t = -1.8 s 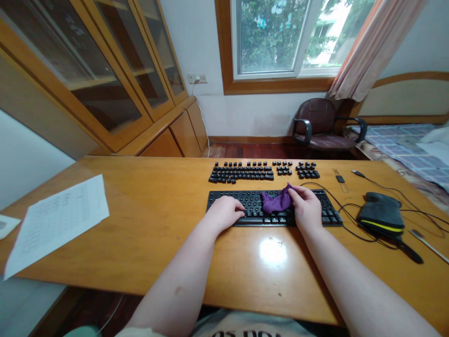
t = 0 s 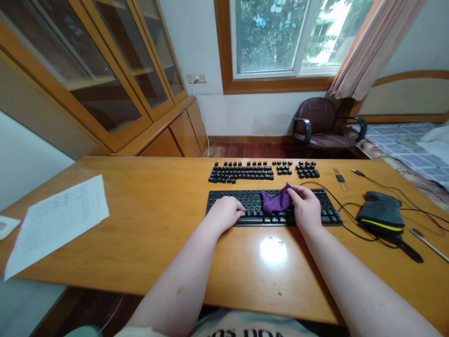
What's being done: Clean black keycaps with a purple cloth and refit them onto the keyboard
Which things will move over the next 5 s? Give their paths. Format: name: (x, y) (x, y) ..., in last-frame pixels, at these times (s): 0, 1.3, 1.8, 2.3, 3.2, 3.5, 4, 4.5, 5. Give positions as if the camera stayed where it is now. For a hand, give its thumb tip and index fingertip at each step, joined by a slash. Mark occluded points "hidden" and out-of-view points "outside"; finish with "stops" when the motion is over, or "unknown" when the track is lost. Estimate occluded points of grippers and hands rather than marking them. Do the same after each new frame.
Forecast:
purple cloth: (276, 201) (276, 202) (276, 202) (277, 201) (276, 202) (279, 203) (272, 204) (269, 208) (270, 208)
black keycap: (233, 181) (233, 181) (234, 179) (236, 182) (250, 184) (269, 200) (263, 198) (268, 201) (270, 203)
left hand: (244, 213)/(245, 211) (228, 184)/(228, 182) (233, 182)/(233, 180) (235, 184)/(236, 183) (251, 189)/(253, 185) (267, 205)/(273, 200) (264, 205)/(263, 197) (265, 205)/(269, 199) (266, 206)/(267, 203)
right hand: (289, 189)/(289, 187) (288, 189)/(289, 187) (289, 190)/(289, 187) (291, 194)/(289, 187) (289, 191)/(287, 188) (289, 191)/(287, 188) (284, 195)/(276, 194) (269, 207)/(267, 200) (271, 207)/(270, 205)

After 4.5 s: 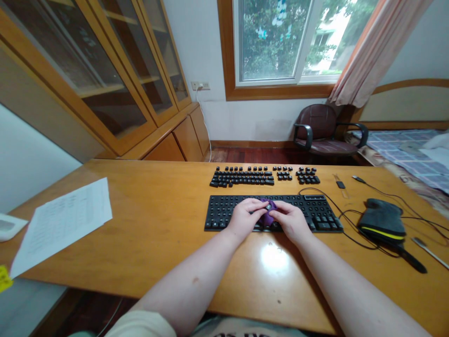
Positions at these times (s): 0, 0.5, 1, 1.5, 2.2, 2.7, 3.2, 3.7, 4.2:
right hand: (269, 212)/(267, 205) (271, 212)/(270, 211) (268, 216)/(268, 210) (276, 208)/(274, 204) (270, 217)/(276, 216) (270, 216)/(274, 216) (272, 213)/(272, 212) stops

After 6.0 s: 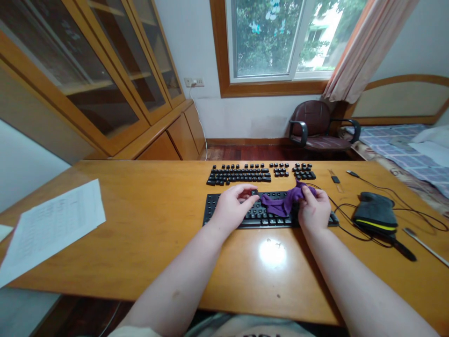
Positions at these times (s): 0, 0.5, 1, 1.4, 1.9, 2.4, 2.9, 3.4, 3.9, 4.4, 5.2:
black keycap: (255, 193) (233, 209) (236, 215) (236, 216) (236, 215) (237, 214) (234, 212) hidden hidden hidden hidden
left hand: (256, 199)/(256, 192) (232, 213)/(235, 208) (236, 217)/(238, 213) (237, 219)/(238, 215) (236, 218)/(238, 213) (237, 218)/(238, 215) (235, 215)/(235, 213) (233, 209)/(232, 208) (227, 185)/(227, 180) (228, 185)/(228, 182) (232, 188)/(233, 186)

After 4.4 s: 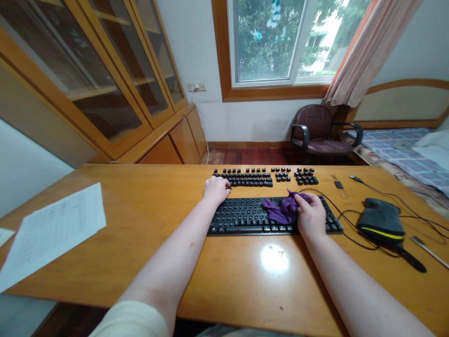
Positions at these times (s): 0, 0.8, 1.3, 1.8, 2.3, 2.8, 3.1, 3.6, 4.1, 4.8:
purple cloth: (283, 210) (282, 209) (277, 209) (278, 211) (268, 217) (269, 219) (270, 220) (273, 221) (269, 218) (269, 219)
black keycap: (229, 187) (233, 192) (263, 202) (264, 205) (267, 213) (269, 214) stops
left hand: (230, 190)/(229, 187) (233, 193)/(234, 191) (260, 209)/(259, 202) (263, 212)/(262, 203) (263, 215)/(267, 211) (267, 217)/(271, 214) (268, 217)/(271, 213) (271, 217)/(270, 213) (267, 212)/(268, 210) (268, 213)/(268, 214)
right hand: (296, 195)/(301, 197) (296, 195)/(300, 197) (279, 205)/(283, 194) (288, 202)/(282, 198) (270, 218)/(266, 211) (270, 217)/(269, 217) (272, 215)/(268, 216) (272, 216)/(270, 217) (270, 215)/(267, 209) (269, 216)/(268, 209)

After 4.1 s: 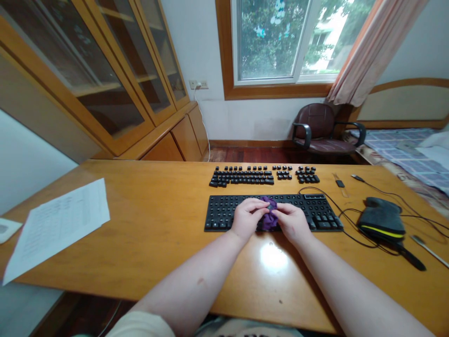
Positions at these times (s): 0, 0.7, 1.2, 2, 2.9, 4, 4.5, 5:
purple cloth: (269, 214) (269, 216) (268, 216) (270, 218) (270, 219) (270, 221) (269, 219) (257, 212)
black keycap: (271, 206) (272, 209) (271, 210) (270, 206) (270, 207) (270, 206) (271, 208) (254, 195)
left hand: (267, 209)/(269, 206) (268, 210)/(268, 210) (268, 210)/(269, 210) (267, 209)/(268, 204) (265, 211)/(269, 208) (266, 209)/(267, 205) (269, 213)/(271, 207) (254, 200)/(253, 195)

